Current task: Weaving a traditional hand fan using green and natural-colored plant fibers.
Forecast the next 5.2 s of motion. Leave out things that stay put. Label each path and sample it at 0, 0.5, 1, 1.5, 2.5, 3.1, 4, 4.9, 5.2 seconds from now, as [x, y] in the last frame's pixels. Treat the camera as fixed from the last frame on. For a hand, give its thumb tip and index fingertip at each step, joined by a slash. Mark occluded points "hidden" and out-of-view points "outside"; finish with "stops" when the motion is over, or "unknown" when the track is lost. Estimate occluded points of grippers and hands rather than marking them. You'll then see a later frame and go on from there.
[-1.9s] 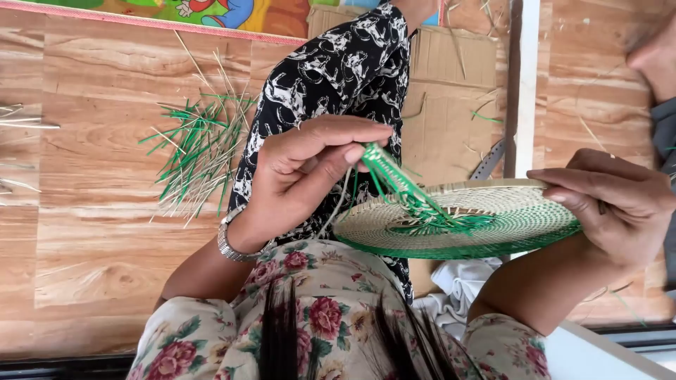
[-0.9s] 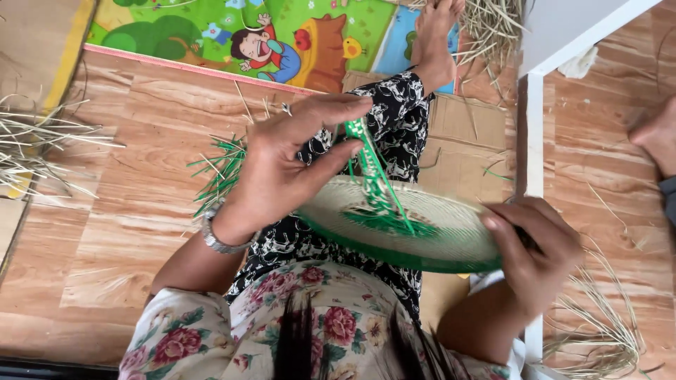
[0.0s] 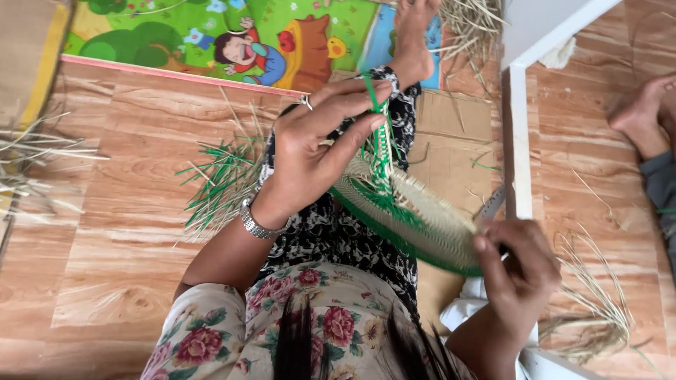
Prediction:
green and natural woven hand fan: [399, 206] [402, 192] [424, 205] [429, 209] [437, 206] [438, 204] [451, 210] [452, 210] [450, 217]
black-handled metal awl: [503, 251] [390, 200] [411, 173] [432, 146] [433, 140] [433, 134] [451, 141] [445, 140] [475, 140]
left hand: [380, 127]/[384, 95] [389, 117]/[387, 105] [406, 119]/[411, 106] [411, 135]/[405, 124] [422, 131]/[421, 116] [421, 119]/[417, 109] [439, 129]/[435, 116] [432, 129]/[431, 115] [434, 138]/[438, 127]
right hand: [477, 236]/[485, 225] [391, 212]/[390, 188] [461, 153]/[454, 154] [444, 162]/[429, 151] [456, 170]/[444, 154] [441, 145]/[444, 156] [474, 165]/[450, 148] [457, 158]/[451, 158] [443, 139]/[451, 153]

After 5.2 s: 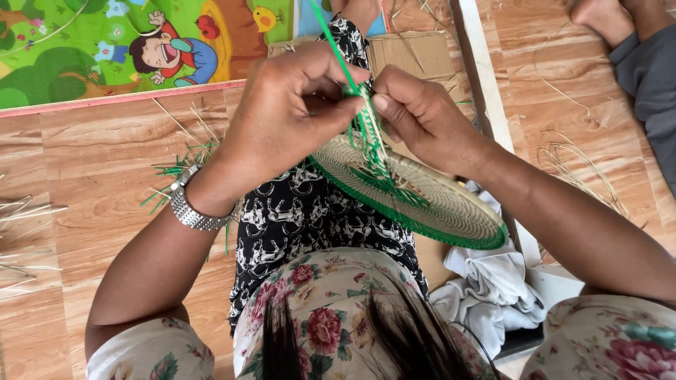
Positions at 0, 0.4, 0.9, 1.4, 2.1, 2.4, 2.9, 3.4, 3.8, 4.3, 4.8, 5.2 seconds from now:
green and natural woven hand fan: [399, 187] [417, 180] [429, 179] [391, 182] [397, 171] [394, 167] [384, 168] [388, 171] [391, 175] [390, 175] [384, 175] [377, 177]
black-handled metal awl: [403, 96] [450, 82] [501, 125] [535, 83] [555, 102] [557, 108] [543, 115] [526, 137] [594, 139] [602, 139] [602, 133] [572, 148]
left hand: [357, 108]/[354, 96] [387, 106]/[395, 61] [409, 101]/[427, 40] [448, 119]/[471, 47] [483, 113]/[473, 101] [492, 117]/[483, 109] [490, 116]/[481, 109] [472, 139]/[476, 133] [463, 127]/[459, 119] [462, 122]/[456, 119] [459, 120]/[451, 117] [456, 117]/[449, 117]
right hand: [374, 103]/[387, 114] [410, 60]/[418, 105] [464, 165]/[452, 152] [465, 95]/[482, 84] [508, 93]/[522, 91] [510, 97]/[526, 95] [510, 105]/[524, 102] [490, 133]/[505, 122] [520, 131]/[507, 111] [518, 122]/[509, 105] [514, 117]/[520, 123] [498, 119]/[500, 125]

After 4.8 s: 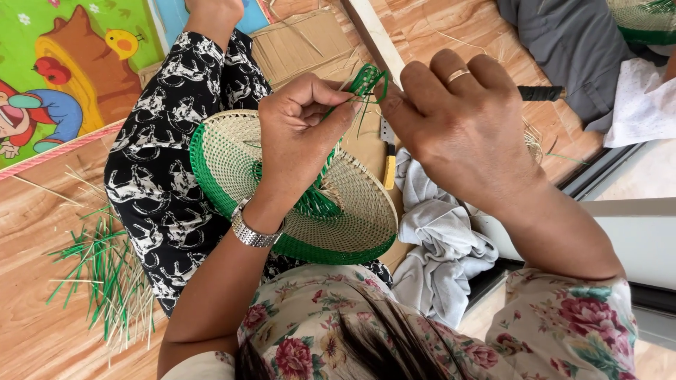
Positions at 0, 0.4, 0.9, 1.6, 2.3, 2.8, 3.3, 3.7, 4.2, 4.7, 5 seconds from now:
black-handled metal awl: [484, 95] [462, 116] [442, 122] [418, 129] [432, 122] [421, 126] [415, 128] [413, 131] [412, 118] [410, 115] [402, 120]
left hand: [357, 109]/[348, 109] [353, 107]/[346, 110] [361, 124]/[348, 125] [365, 131]/[356, 123] [366, 132]/[356, 125] [369, 133]/[356, 129] [366, 132]/[356, 128] [365, 132]/[355, 128] [364, 129]/[353, 126] [357, 123]/[355, 115] [353, 123]/[354, 112]
right hand: [406, 96]/[412, 102] [391, 102]/[393, 108] [419, 82]/[406, 82] [365, 130]/[368, 113] [387, 117]/[399, 107] [380, 112]/[391, 106] [383, 111]/[384, 105] [379, 110]/[384, 103] [374, 112]/[387, 104] [374, 106]/[376, 107] [368, 103]/[370, 105]

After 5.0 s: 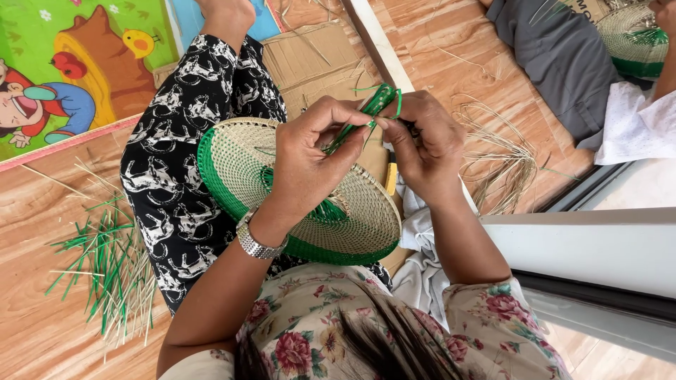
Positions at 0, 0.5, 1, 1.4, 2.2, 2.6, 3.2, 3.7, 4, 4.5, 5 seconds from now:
green and natural woven hand fan: [306, 189] [318, 176] [314, 186] [310, 188] [304, 193] [294, 200] [251, 212] [264, 210] [296, 218] [322, 222] [322, 220]
black-handled metal awl: [412, 129] [422, 136] [367, 125] [353, 139] [319, 189] hidden hidden hidden [358, 197] [385, 158] [373, 167]
left hand: [364, 130]/[366, 120] [365, 110]/[363, 85] [349, 110]/[347, 82] [340, 107]/[335, 63] [342, 101]/[328, 73] [300, 108]/[291, 75] [211, 149]/[205, 95] [218, 118]/[211, 66] [290, 123]/[288, 69] [320, 117]/[341, 83] [321, 138]/[323, 93]
right hand: [380, 112]/[381, 113] [380, 105]/[397, 107] [361, 94]/[362, 93] [339, 128]/[342, 127] [312, 165]/[312, 161] [304, 182]/[298, 174] [262, 234]/[247, 225] [270, 235]/[248, 228] [322, 199]/[325, 175] [348, 139]/[354, 144] [335, 168]/[340, 175]

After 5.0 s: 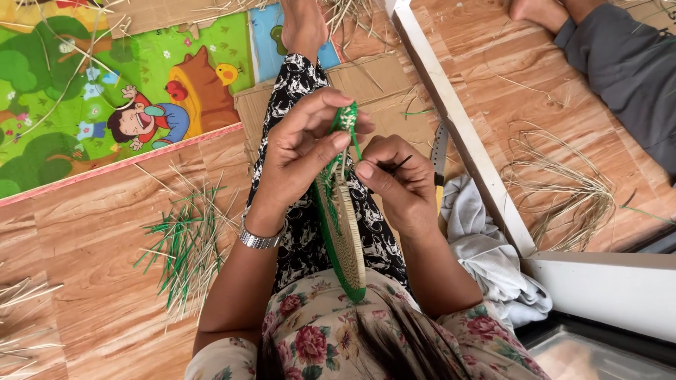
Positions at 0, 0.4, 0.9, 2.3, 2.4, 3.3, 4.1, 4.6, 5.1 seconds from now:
green and natural woven hand fan: [340, 211] [329, 213] [319, 211] [321, 202] [320, 203] [317, 200] [307, 195] [311, 200] [314, 200]
black-handled metal awl: [393, 168] hidden hidden [344, 117] [389, 122] [416, 100] [405, 93] [380, 38] [377, 74]
left hand: [345, 138]/[349, 99] [330, 134]/[323, 98] [306, 113]/[304, 107] [321, 116]/[321, 102] [320, 115]/[320, 101] [322, 122]/[331, 89] [318, 109]/[315, 66] [321, 111]/[326, 83] [327, 110]/[328, 97]
right hand: [358, 166]/[363, 173] [330, 159]/[334, 170] [352, 150]/[353, 149] [358, 126]/[341, 110] [365, 132]/[339, 112] [367, 106]/[345, 97] [348, 82]/[344, 79] [342, 71]/[348, 90] [326, 74]/[310, 92]

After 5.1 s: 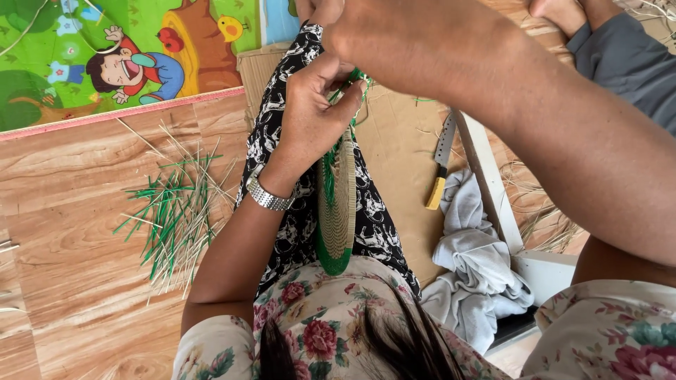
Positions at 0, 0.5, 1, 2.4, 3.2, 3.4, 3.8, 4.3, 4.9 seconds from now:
green and natural woven hand fan: [336, 187] [335, 185] [334, 183] [340, 186] [340, 187] [339, 188] [338, 188] [328, 193] [316, 209]
black-handled metal awl: [427, 58] [417, 93] [408, 124] [416, 94] [429, 96] [428, 95] [422, 93] [414, 91] [402, 95]
left hand: [361, 92]/[366, 77] [361, 91]/[371, 50] [365, 94]/[380, 49] [368, 110]/[368, 103] [371, 103]/[369, 73] [372, 103]/[372, 73] [373, 103]/[371, 73] [367, 95]/[361, 66] [348, 117]/[347, 107]
right hand: [371, 50]/[352, 68] [406, 57]/[418, 57] [389, 97]/[384, 109] [382, 99]/[390, 101] [386, 89]/[391, 83] [385, 88]/[392, 83] [384, 88]/[390, 86] [377, 85]/[382, 84] [360, 103]/[370, 99]

